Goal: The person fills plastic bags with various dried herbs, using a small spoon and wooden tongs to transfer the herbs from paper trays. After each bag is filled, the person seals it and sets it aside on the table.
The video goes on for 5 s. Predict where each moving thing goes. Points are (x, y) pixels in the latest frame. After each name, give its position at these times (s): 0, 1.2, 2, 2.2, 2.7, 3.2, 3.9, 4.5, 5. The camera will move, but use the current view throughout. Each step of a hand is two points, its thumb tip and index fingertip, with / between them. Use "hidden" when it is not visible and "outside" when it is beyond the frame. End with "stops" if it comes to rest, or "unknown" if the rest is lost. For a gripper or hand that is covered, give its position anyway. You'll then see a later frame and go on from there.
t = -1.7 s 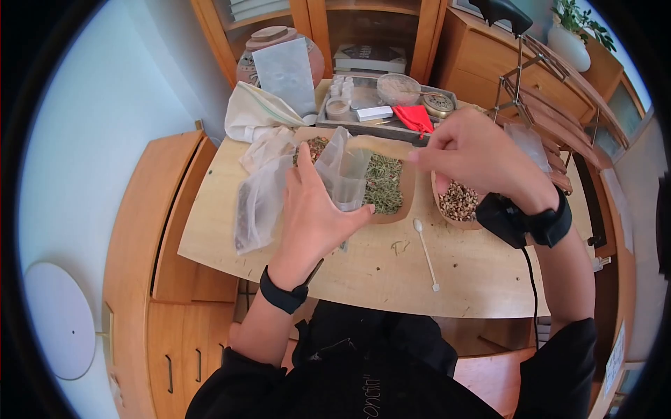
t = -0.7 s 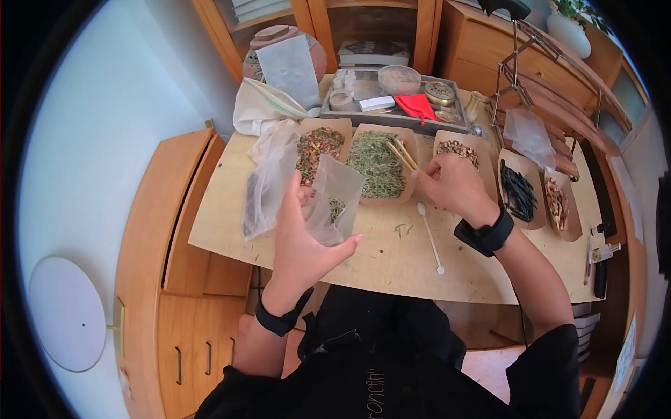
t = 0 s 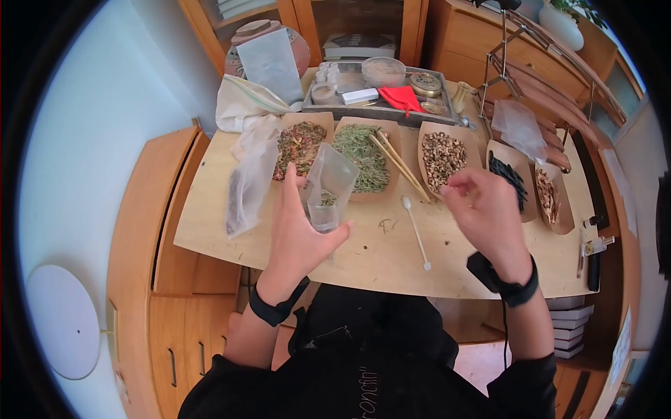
wooden tongs: (399, 164) (445, 235) (499, 253) (504, 241) (501, 219) stops
translucent bag for brown root pieces: hidden hidden hidden hidden hidden (522, 130) (525, 134) (551, 158) (455, 200)
left hand: (346, 224)/(291, 165) (353, 230)/(295, 173) (387, 250)/(383, 225) (414, 239)/(417, 233) (449, 194)/(435, 211) (448, 201)/(449, 174) (442, 229)/(446, 198) (461, 239)/(457, 193) (452, 246)/(425, 125)
right hand: (447, 191)/(454, 189) (468, 271)/(474, 269) (506, 290)/(509, 287) (508, 279)/(511, 279) (551, 165)/(553, 176) (551, 151)/(547, 163) (545, 156)/(544, 166) (578, 186)/(577, 193) (492, 223)/(494, 221)

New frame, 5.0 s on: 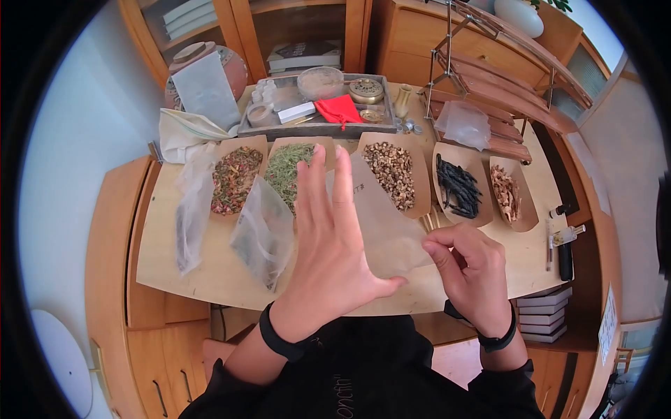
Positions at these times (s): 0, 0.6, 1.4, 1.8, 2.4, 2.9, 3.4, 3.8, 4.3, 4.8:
translucent bag for brown root pieces: (384, 225) (385, 231) (381, 245) (358, 259) (363, 273) (369, 271) (375, 258) (373, 239) (380, 235) (376, 215)
small white spoon: (362, 257) (362, 257) (362, 257) (362, 257) (356, 239) (402, 209) (428, 206) (446, 199) (427, 204) (426, 201)
left hand: (389, 270)/(338, 150) (401, 271)/(359, 162) (389, 287)/(377, 216) (369, 301)/(345, 225) (378, 316)/(355, 244) (379, 316)/(360, 244) (384, 299)/(365, 222) (380, 283)/(362, 198) (381, 279)/(375, 198) (379, 254)/(367, 177)
right hand: (431, 244)/(432, 242) (426, 259)/(426, 251) (411, 281)/(408, 264) (419, 254)/(422, 254) (373, 282)/(383, 274) (408, 255)/(416, 256) (447, 233)/(450, 236) (466, 215)/(467, 219) (444, 216)/(441, 218) (443, 211)/(440, 215)

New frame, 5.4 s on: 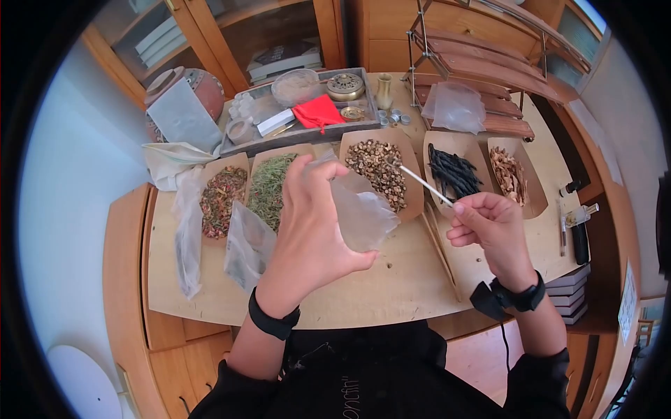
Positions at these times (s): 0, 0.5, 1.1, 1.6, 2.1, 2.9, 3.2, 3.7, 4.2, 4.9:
translucent bag for brown root pieces: (362, 209) (362, 205) (361, 212) (362, 211) (361, 208) (358, 212) (365, 217) (371, 216) (376, 221) (381, 234)
small white spoon: (426, 185) (400, 194) (406, 194) (405, 186) (397, 197) (403, 187) (405, 185) (426, 173) (411, 214) (395, 237)
left hand: (365, 248)/(336, 168) (368, 241)/(338, 163) (365, 252)/(338, 171) (367, 252)/(335, 170) (367, 247)/(331, 167) (365, 250)/(329, 170) (372, 257)/(342, 174) (381, 257)/(345, 172) (383, 259)/(355, 176) (385, 275)/(367, 208)
right hand: (457, 205)/(454, 209) (456, 213)/(454, 213) (428, 202)/(429, 207) (434, 200)/(431, 204) (452, 214)/(450, 213) (432, 192)/(428, 196) (435, 192)/(432, 196) (470, 188)/(466, 191) (463, 227)/(460, 220) (435, 244)/(433, 238)

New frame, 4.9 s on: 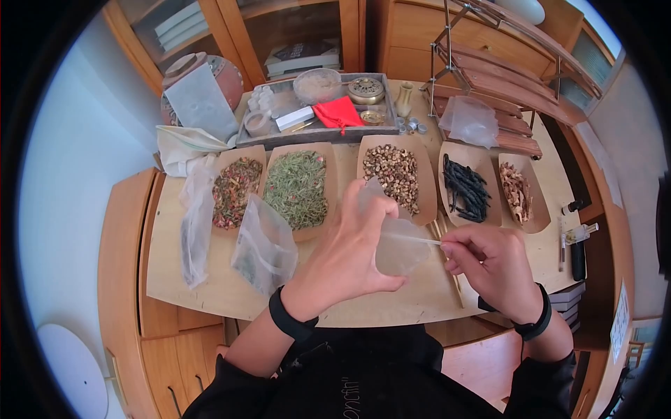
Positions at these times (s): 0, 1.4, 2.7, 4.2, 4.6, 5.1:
translucent bag for brown root pieces: (398, 237) (383, 239) (386, 235) stops
small white spoon: (417, 239) (436, 210) (440, 186) (423, 194) (422, 191) (438, 187)
left hand: (398, 277)/(389, 210) (366, 218)/(373, 210) (367, 215)/(372, 206) (374, 211)/(376, 204) stops
right hand: (451, 249)/(449, 243) (484, 226)/(481, 226) (473, 200)/(469, 203) (453, 202)/(447, 205) (449, 200)/(445, 201) (471, 200)/(465, 201)

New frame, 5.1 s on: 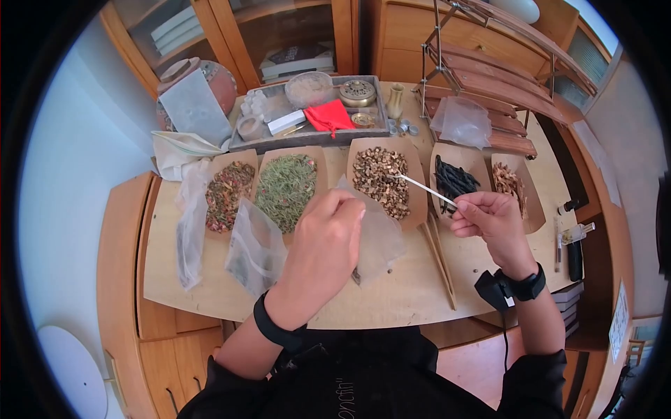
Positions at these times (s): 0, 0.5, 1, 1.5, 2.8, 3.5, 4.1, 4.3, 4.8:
small white spoon: (427, 189) (419, 222) (434, 209) (410, 203) (436, 188) (413, 192) (419, 204) (410, 212) (414, 199)
right hand: (461, 201)/(455, 202) (465, 235)/(458, 233) (468, 215)/(465, 217) (437, 208)/(432, 212) (472, 207)/(471, 203) (442, 198)/(438, 201) (464, 210)/(458, 210) (468, 222)/(459, 218) (444, 202)/(438, 205)

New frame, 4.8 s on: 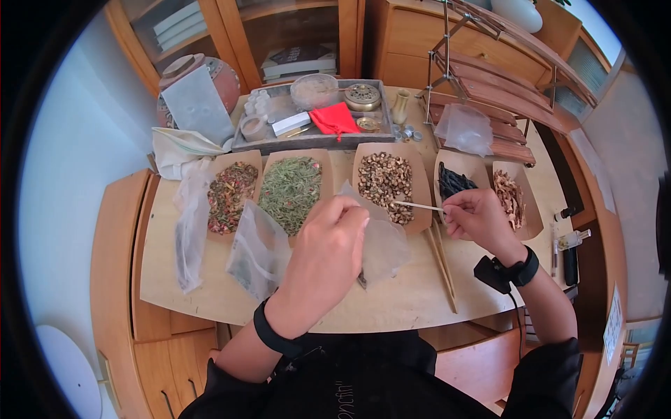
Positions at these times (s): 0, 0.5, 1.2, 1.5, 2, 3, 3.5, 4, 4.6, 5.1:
small white spoon: (419, 205) (416, 199) (420, 227) (441, 189) (415, 197) (424, 213) (421, 203) (418, 198) (417, 222) (428, 185)
right hand: (449, 209)/(443, 211) (445, 204)/(440, 207) (471, 228)/(466, 228) (475, 195)/(471, 197) (442, 201)/(439, 203) (487, 228)/(474, 216) (453, 204)/(452, 205) (448, 201)/(443, 204) (468, 225)/(462, 220) (459, 187)/(457, 185)

